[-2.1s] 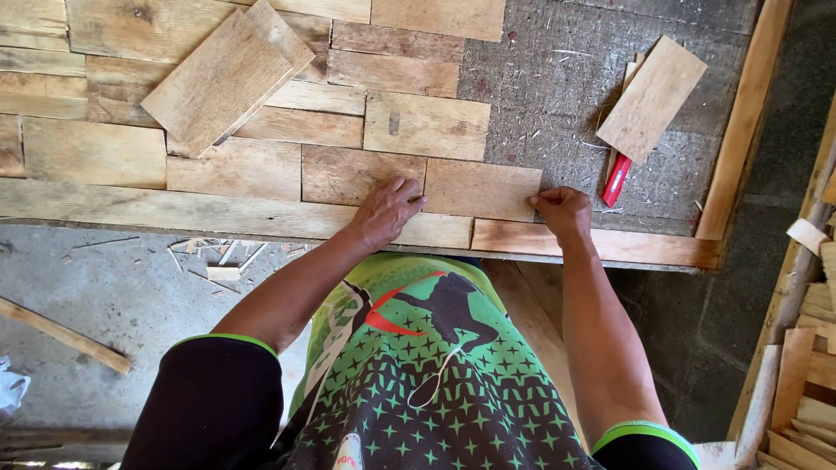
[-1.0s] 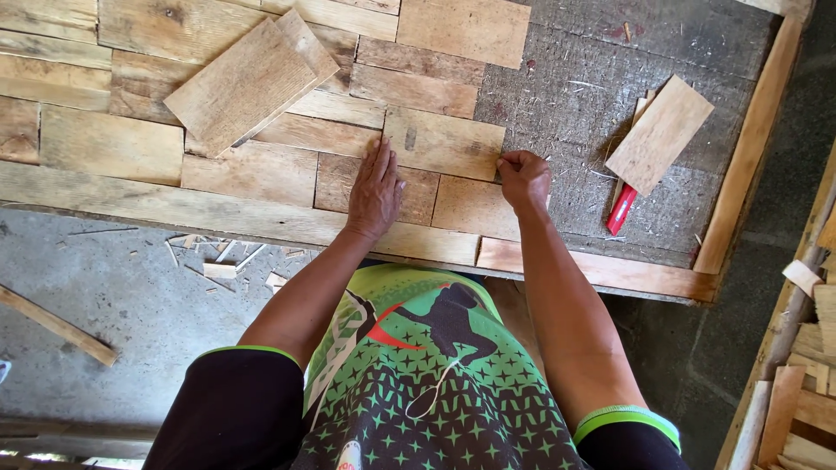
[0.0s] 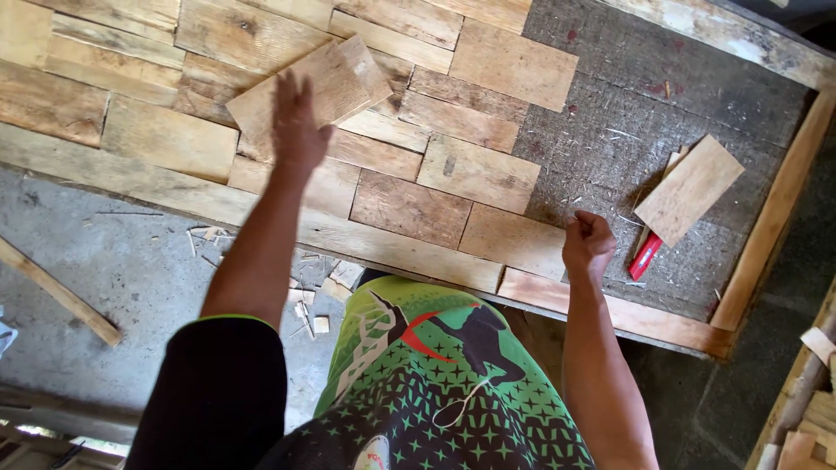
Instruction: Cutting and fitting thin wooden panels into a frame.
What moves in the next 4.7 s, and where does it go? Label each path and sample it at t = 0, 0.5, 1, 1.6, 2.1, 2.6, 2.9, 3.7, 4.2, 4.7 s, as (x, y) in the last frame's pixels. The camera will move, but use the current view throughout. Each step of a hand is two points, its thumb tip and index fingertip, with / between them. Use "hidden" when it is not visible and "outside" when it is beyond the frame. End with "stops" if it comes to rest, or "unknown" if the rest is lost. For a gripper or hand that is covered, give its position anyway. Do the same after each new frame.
tan wooden panel: (313, 94) (306, 94) (318, 98) (437, 88) (633, 160) (655, 130) hidden hidden hidden hidden
pale wooden panel: (690, 191) (690, 191) (687, 184) (731, 175) (704, 163) (660, 153) (648, 153) stops
left hand: (332, 122)/(304, 68) (316, 139)/(273, 60) (299, 126)/(286, 62) (353, 85)/(360, 72) (586, 155)/(588, 144) (595, 151)/(590, 143) (591, 159)/(594, 148) (600, 159)/(598, 141) (593, 161)/(594, 140) (589, 160)/(593, 142)
right hand: (570, 219)/(576, 215) (601, 241)/(611, 239) (641, 221)/(686, 232) (688, 227)/(689, 226) (666, 216)/(668, 209) (637, 203)/(638, 198) (632, 205)/(637, 192) (624, 202)/(634, 185) (624, 204)/(634, 187) (618, 215)/(645, 188)

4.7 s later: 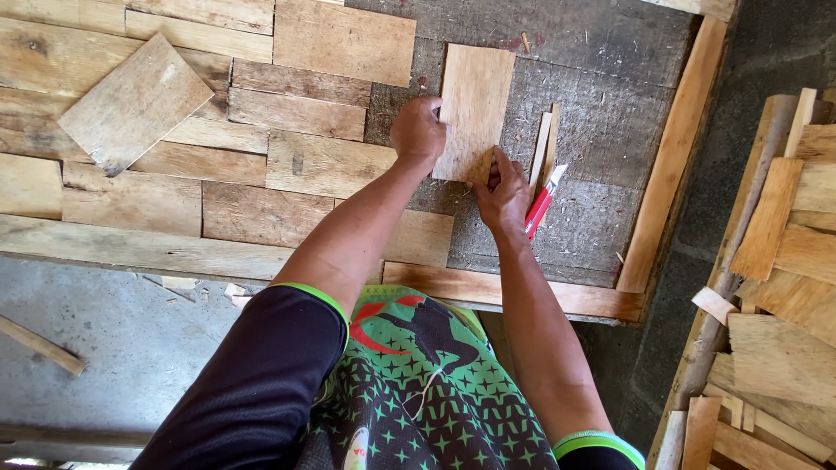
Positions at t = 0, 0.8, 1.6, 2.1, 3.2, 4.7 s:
red utility knife: (542, 205) (542, 205) (542, 205) (542, 205) (542, 205) (484, 103)
left hand: (440, 123)/(439, 101) (437, 120)/(440, 92) (427, 118)/(435, 100) (430, 123)/(435, 102) (456, 165)/(460, 101) (463, 197)/(472, 107)
right hand: (470, 184)/(497, 149) (464, 185)/(493, 146) (463, 186)/(490, 146) (463, 186)/(491, 146) (498, 186)/(518, 160) (495, 113)/(515, 88)

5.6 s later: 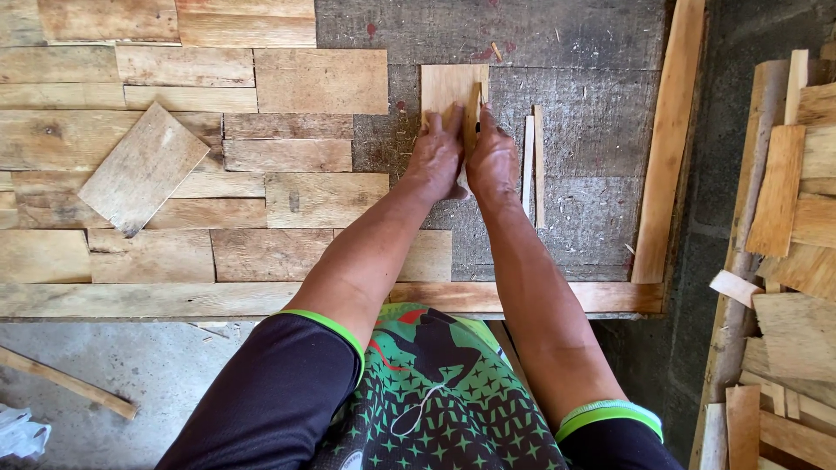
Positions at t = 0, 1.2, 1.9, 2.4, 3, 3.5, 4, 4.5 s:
red utility knife: (478, 124) (478, 172) (476, 196) (475, 215) (497, 204) (480, 99) (480, 95) (478, 194)
left hand: (454, 201)/(457, 117) (441, 189)/(464, 119) (455, 195)/(462, 120) (462, 202)/(462, 119) (459, 200)/(463, 119) (458, 199)/(467, 117) (457, 194)/(468, 114) (456, 187)/(467, 115)
right hand: (480, 140)/(488, 110) (487, 196)/(485, 155) (485, 220)/(486, 181) (489, 245)/(483, 200) (501, 224)/(500, 196) (482, 121)/(489, 91) (480, 118)/(491, 76) (493, 219)/(491, 180)

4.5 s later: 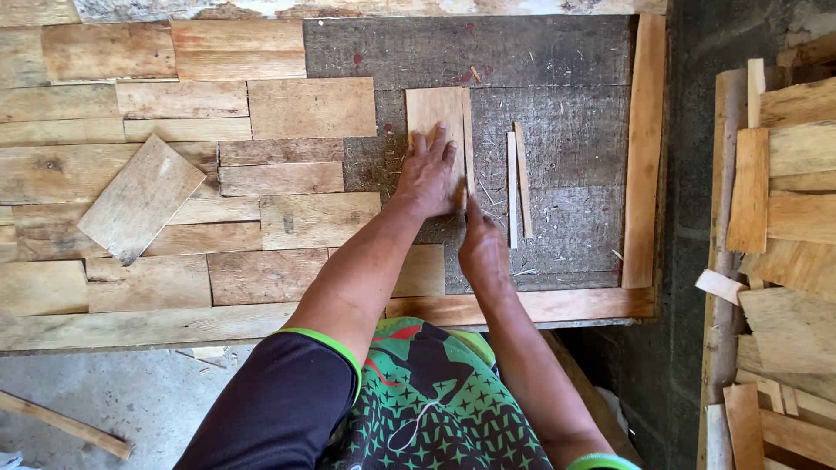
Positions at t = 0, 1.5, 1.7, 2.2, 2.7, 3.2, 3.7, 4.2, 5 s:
tan wooden panel: (436, 151) (442, 136) (443, 146) (421, 128) (398, 80) (378, 64) (370, 64) stops
pale wooden panel: (435, 138) (497, 145) (538, 166) stops
red utility knife: (466, 211) (550, 223) stops
left hand: (445, 206)/(450, 139) (421, 183)/(420, 179) (428, 193)/(425, 184) (443, 188)/(437, 184) (314, 146)/(317, 139) (310, 123)/(288, 88) (314, 118)/(305, 87) stops
right hand: (482, 234)/(477, 198) (497, 198)/(491, 198) (531, 214)/(533, 211) (465, 194)/(464, 185) (458, 110)/(455, 107) (433, 70)/(432, 67) (422, 66)/(424, 64) stops

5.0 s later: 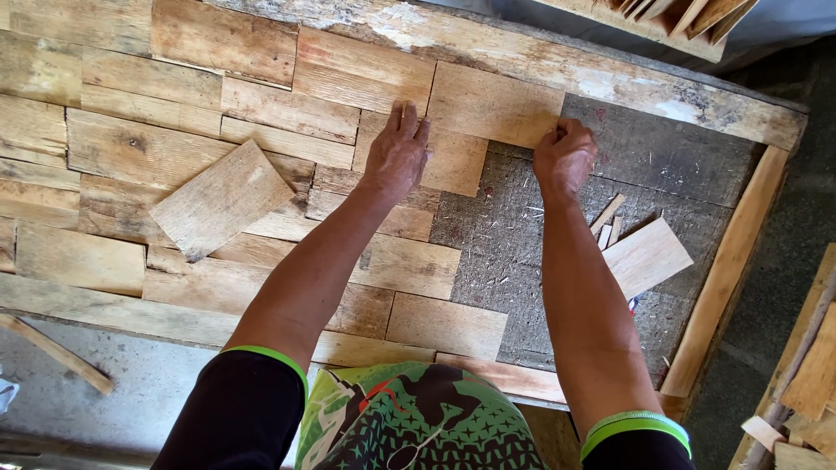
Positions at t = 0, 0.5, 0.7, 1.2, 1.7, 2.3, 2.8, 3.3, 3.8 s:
left hand: (432, 151)/(427, 115) (432, 154)/(431, 117) (432, 152)/(422, 111) (407, 162)/(386, 122) (407, 165)/(388, 124) (406, 166)/(393, 126) stops
right hand: (556, 134)/(557, 128) (546, 138)/(573, 119) (535, 163)/(553, 148) (492, 190)/(498, 180) (488, 194)/(493, 186) (489, 190)/(493, 186) (499, 158)/(545, 117) (498, 154)/(539, 116) (497, 153)/(550, 113)

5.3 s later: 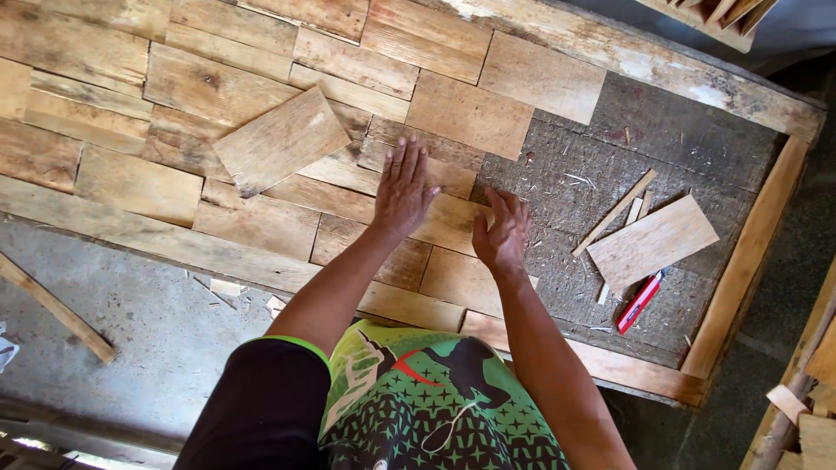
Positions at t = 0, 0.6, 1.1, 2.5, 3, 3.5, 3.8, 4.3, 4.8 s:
wooden panel with dark corner: (281, 141) (281, 141) (281, 141) (281, 141) (279, 122) (287, 120) (294, 135) (361, 141) (487, 187)
pale wooden panel: (652, 244) (652, 244) (652, 244) (652, 244) (652, 244) (652, 244) (663, 230) (687, 228) (588, 183)
thin wood strip: (614, 213) (614, 213) (614, 213) (614, 213) (614, 213) (614, 213) (614, 213) (614, 213) (640, 198)
left hand: (438, 187)/(421, 146) (435, 187)/(416, 145) (432, 186)/(414, 144) (416, 175)/(394, 133) (269, 164)/(230, 100) (270, 161)/(234, 98) (240, 148)/(245, 139) (322, 175)/(325, 168) (453, 217)/(452, 204)
right hand: (479, 215)/(489, 189) (472, 195)/(476, 194) (474, 193)/(473, 188) (522, 227)/(544, 211) (536, 296)/(556, 282) (577, 287)/(602, 279) (611, 255)/(678, 268) (652, 259)/(658, 262) (594, 243)/(602, 215)

